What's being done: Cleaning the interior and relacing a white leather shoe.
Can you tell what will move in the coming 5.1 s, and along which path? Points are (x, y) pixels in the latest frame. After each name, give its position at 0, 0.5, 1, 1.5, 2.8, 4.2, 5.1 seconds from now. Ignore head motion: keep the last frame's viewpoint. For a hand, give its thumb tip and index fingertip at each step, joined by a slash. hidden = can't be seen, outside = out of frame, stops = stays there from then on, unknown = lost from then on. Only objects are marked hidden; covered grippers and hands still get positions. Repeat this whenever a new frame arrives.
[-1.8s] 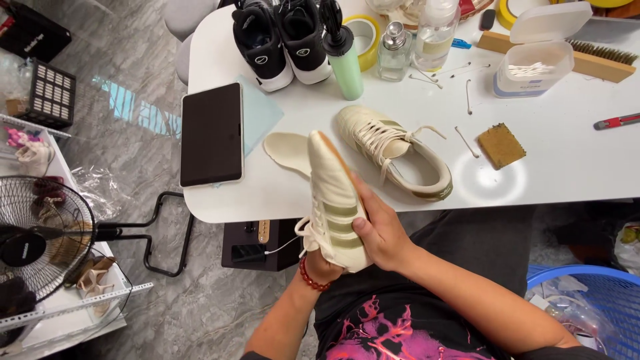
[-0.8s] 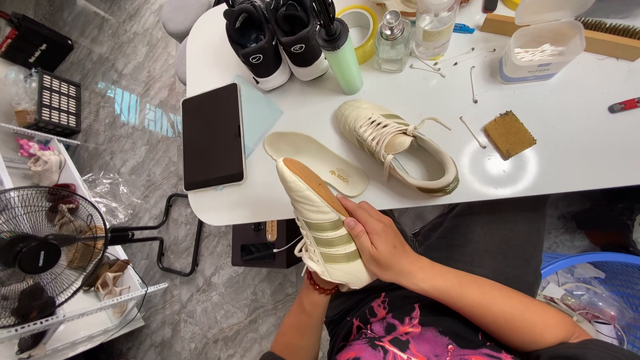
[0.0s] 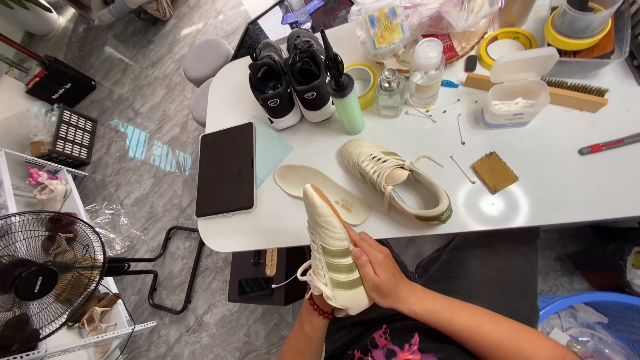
cream leather sneaker with olive stripes: (334, 252) (340, 245) (342, 242) (340, 249) (346, 249) (342, 252) (359, 241)
left hand: (357, 261)/(356, 242) (359, 268)/(356, 246) (340, 269)/(345, 257) (343, 272)/(346, 253) (354, 271)/(351, 259) (333, 268)/(338, 247) (352, 275)/(353, 263)
right hand: (354, 249)/(342, 225) (360, 239)/(347, 230) (362, 237)/(355, 227) (360, 244)/(352, 231) (367, 249)/(364, 229) (366, 252)/(363, 230) (379, 246)/(365, 239)

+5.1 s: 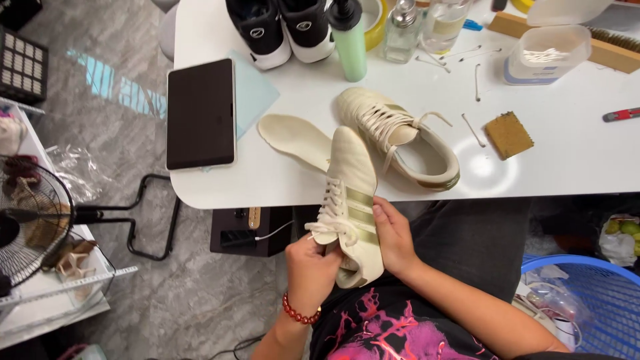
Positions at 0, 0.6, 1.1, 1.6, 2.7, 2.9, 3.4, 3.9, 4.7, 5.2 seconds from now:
cream leather sneaker with olive stripes: (351, 205) (371, 177) (363, 181) (352, 182) (335, 190) (335, 192) (337, 194) (335, 196) (338, 201) (368, 178)
cream insole with gold logo: hidden (354, 242) (338, 250) hidden hidden hidden hidden hidden hidden (360, 251)
left hand: (343, 242)/(344, 230) (345, 250)/(343, 231) (353, 262)/(333, 233) (330, 246)/(334, 226) (330, 223)/(334, 215) (328, 217)/(331, 209) (336, 219)/(339, 210) (335, 216)/(333, 202) (351, 230)/(341, 207) (355, 242)/(354, 221)
right hand: (373, 210)/(357, 202) (377, 198)/(365, 189) (369, 205)/(363, 190) (376, 194)/(364, 187) (358, 195)/(353, 181) (357, 197)/(352, 183) (358, 197)/(353, 186) (356, 202)/(351, 188) (358, 207)/(351, 199) (373, 205)/(366, 187)

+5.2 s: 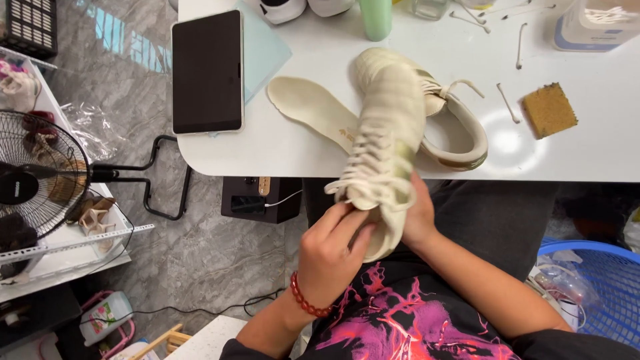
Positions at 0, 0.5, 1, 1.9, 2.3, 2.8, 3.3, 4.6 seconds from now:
cream leather sneaker with olive stripes: (385, 155) (382, 156) (346, 160) (371, 162) (350, 156) (347, 155) (331, 142) (343, 144)
cream insole with gold logo: (372, 236) (389, 239) (356, 218) (347, 226) (342, 230) hidden hidden hidden
left hand: (367, 226)/(367, 204) (366, 213)/(340, 172) (336, 204)/(321, 150) (318, 205)/(337, 160) (307, 204)/(321, 158) (312, 201)/(316, 154) (306, 194)/(302, 150) (345, 215)/(311, 160)
right hand: (387, 183)/(381, 162) (382, 188)/(377, 160) (394, 212)/(386, 194) (369, 235)/(365, 223) (388, 242)/(359, 218) (369, 234)/(354, 225) (345, 276)/(348, 211) (375, 216)/(359, 196)

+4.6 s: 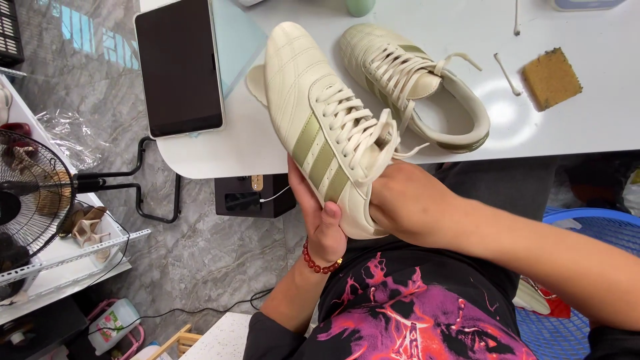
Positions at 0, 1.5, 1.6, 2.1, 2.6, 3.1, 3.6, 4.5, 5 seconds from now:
cream leather sneaker with olive stripes: (325, 130) (352, 185) (353, 180) (354, 180) (350, 188) (349, 189) (359, 183) (366, 193) (363, 191)
left hand: (331, 206)/(294, 149) (326, 244)/(333, 166) (326, 238)/(338, 168) (316, 213)/(336, 153) (317, 223)/(336, 161) (314, 226)/(338, 162) (317, 208)/(336, 152) (326, 208)/(340, 157) (319, 202)/(337, 151)
right hand: (363, 205)/(345, 184) (371, 218)/(366, 181) (371, 215)/(367, 182) (373, 228)/(357, 206) (359, 234)/(358, 208) (365, 233)/(350, 201) (374, 236)/(354, 207) (368, 256)/(348, 231) (362, 251)/(343, 226)

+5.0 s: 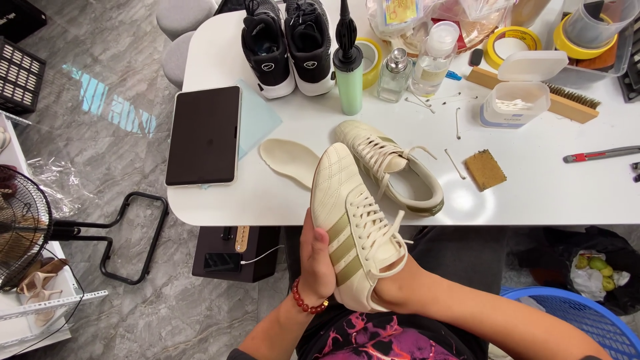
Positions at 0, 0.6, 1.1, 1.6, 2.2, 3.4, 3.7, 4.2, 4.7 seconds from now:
cream leather sneaker with olive stripes: (352, 226) (337, 212) (327, 206) (332, 210) (324, 205) (331, 202) (347, 203) (354, 216) (364, 218)
cream insole with gold logo: hidden hidden (338, 255) (339, 246) (336, 292) hidden hidden hidden hidden
left hand: (317, 229)/(332, 196) (301, 209)/(324, 188) (287, 188)/(334, 179) (292, 186)/(334, 180) (270, 195)/(319, 179) (278, 237)/(310, 192) (302, 219)/(328, 188) (318, 213)/(340, 195) (328, 224)/(346, 192)
right hand: (348, 281)/(334, 254) (363, 288)/(362, 283) (377, 325)/(346, 271) (368, 312)/(367, 271) (403, 345)/(382, 322) (361, 270)/(352, 255) (361, 278)/(336, 256) (364, 278)/(346, 256) (383, 273)/(380, 253)

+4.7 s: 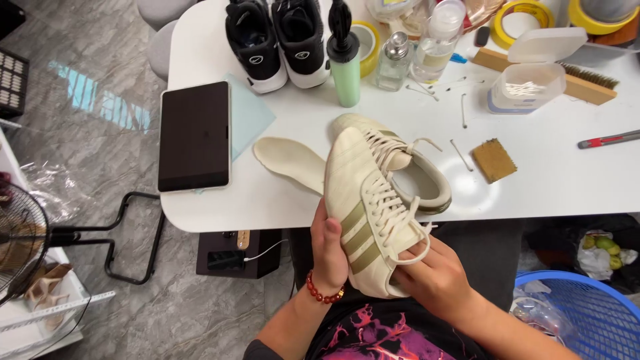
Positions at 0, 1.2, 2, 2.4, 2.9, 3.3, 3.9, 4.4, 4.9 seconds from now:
cream leather sneaker with olive stripes: (366, 212) (411, 233) (381, 243) (370, 249) (357, 261) (384, 275) (410, 266) (399, 261) (388, 262)
left hand: (330, 222)/(345, 187) (372, 207)/(416, 183) (339, 224)/(381, 205) (323, 237)/(362, 211) (323, 247)/(351, 223) (364, 260)/(374, 229) (412, 287)/(387, 235) (398, 282)/(378, 231) (378, 284)/(361, 229)
right hand: (389, 266)/(384, 247) (411, 300)/(400, 272) (388, 294)/(370, 269) (377, 294)/(351, 271) (381, 310)/(352, 286) (388, 317)/(367, 298) (400, 332)/(390, 318) (397, 328)/(383, 319) (379, 328)/(362, 310)

